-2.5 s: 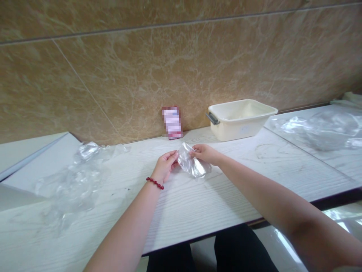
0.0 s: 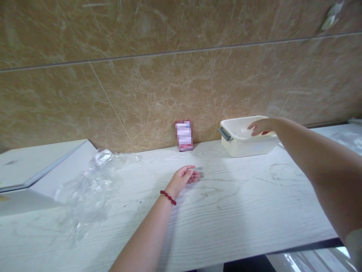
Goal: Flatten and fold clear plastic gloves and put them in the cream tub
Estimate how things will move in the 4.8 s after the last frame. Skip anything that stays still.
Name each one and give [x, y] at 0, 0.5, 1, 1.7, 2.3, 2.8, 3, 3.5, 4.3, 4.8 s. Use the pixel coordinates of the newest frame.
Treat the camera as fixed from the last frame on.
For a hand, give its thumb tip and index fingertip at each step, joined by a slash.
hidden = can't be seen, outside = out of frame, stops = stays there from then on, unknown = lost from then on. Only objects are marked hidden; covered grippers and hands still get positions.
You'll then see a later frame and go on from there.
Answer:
clear plastic glove: [89, 202] [89, 202] [89, 202] [89, 202] [92, 197] [94, 194] [96, 193] [88, 194] [97, 206] [166, 232]
left hand: [194, 171]/[195, 168] [193, 171]/[196, 168] [194, 171]/[195, 169] [193, 170]/[198, 170] [120, 179]/[116, 174] [85, 190]/[79, 190] [82, 185]/[80, 188] [71, 180]/[72, 180] [110, 167]/[110, 158] [138, 191]/[150, 179]

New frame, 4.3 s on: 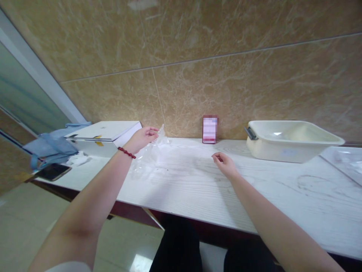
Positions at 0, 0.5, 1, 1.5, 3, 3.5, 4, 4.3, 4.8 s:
clear plastic glove: [149, 156] [191, 167] [206, 176] [210, 175] [217, 132] [215, 166] [213, 179] [213, 181] [214, 183]
left hand: [158, 137]/[157, 132] [178, 145]/[184, 143] [183, 158]/[181, 142] [192, 169]/[192, 166] [204, 119]/[205, 117] [201, 158]/[204, 153] [199, 184]/[205, 182] [198, 193]/[203, 189] [230, 216]/[225, 195]
right hand: [215, 157]/[214, 158] [212, 160]/[214, 147] [219, 146]/[222, 148] [229, 148]/[233, 151] [231, 115]/[228, 114] [229, 161]/[221, 156] [229, 194]/[219, 188] [229, 206]/[219, 198] [219, 182]/[210, 174]

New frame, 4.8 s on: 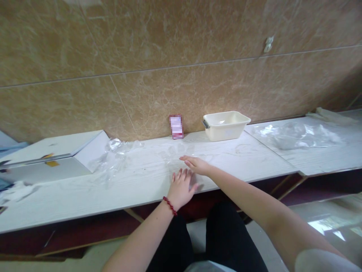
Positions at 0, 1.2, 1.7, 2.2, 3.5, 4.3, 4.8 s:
left hand: [195, 183]/[191, 171] [204, 192]/[195, 174] [181, 173]/[177, 167] [191, 166]/[193, 158] [185, 154]/[186, 147] [176, 181]/[177, 171] [192, 173]/[192, 163]
right hand: [186, 162]/[179, 160] [188, 152]/[186, 145] [183, 162]/[184, 157] [184, 174]/[185, 162] [183, 173]/[185, 161] [202, 152]/[201, 152] [204, 154]/[204, 155]

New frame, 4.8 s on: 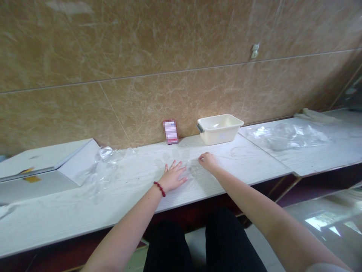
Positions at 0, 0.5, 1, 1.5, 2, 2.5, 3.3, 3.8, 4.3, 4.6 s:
left hand: [188, 180]/[187, 169] [190, 168]/[191, 164] [193, 174]/[195, 166] [186, 157]/[188, 157] [186, 164]/[186, 163] [185, 167]/[186, 163] [185, 166]/[185, 162] [184, 166]/[185, 163] [176, 164]/[177, 160] [158, 159]/[152, 157]
right hand: [200, 159]/[200, 160] [195, 154]/[194, 154] [197, 155]/[191, 151] [191, 161]/[187, 155] [192, 155]/[186, 153] [191, 161]/[187, 156] [196, 170]/[190, 164] stops

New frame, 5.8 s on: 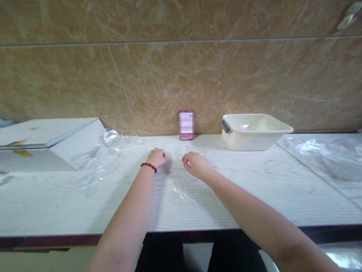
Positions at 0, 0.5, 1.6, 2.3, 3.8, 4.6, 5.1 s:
left hand: [166, 156]/[164, 156] [180, 154]/[178, 151] [177, 164]/[176, 162] [170, 170]/[171, 167] [174, 170]/[175, 161] [174, 162]/[175, 157] [175, 161]/[177, 155]
right hand: [185, 160]/[183, 161] [185, 161]/[182, 149] [189, 161]/[186, 162] [188, 164]/[184, 164] [188, 161]/[187, 159] [194, 154]/[192, 153] [186, 205]/[187, 198]

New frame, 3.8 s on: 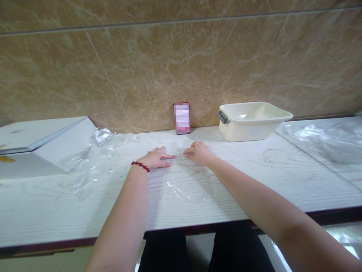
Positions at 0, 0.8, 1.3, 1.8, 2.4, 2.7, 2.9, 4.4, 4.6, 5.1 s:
clear plastic glove: [187, 172] [186, 172] [185, 170] [190, 177] [192, 190] [190, 206] [189, 211] [186, 180] stops
left hand: [171, 166]/[173, 157] [171, 158]/[172, 152] [172, 156]/[174, 150] [177, 154]/[179, 149] [178, 200]/[182, 195] [175, 216]/[180, 213] [174, 225]/[179, 221] [172, 171]/[170, 169] [165, 171]/[160, 167] [168, 191]/[162, 181]
right hand: [186, 155]/[184, 154] [191, 148]/[189, 147] [185, 201]/[186, 193] [191, 200]/[191, 200] [205, 239]/[198, 225] [228, 258]/[206, 208] [217, 237]/[199, 214] [204, 175]/[204, 165] stops

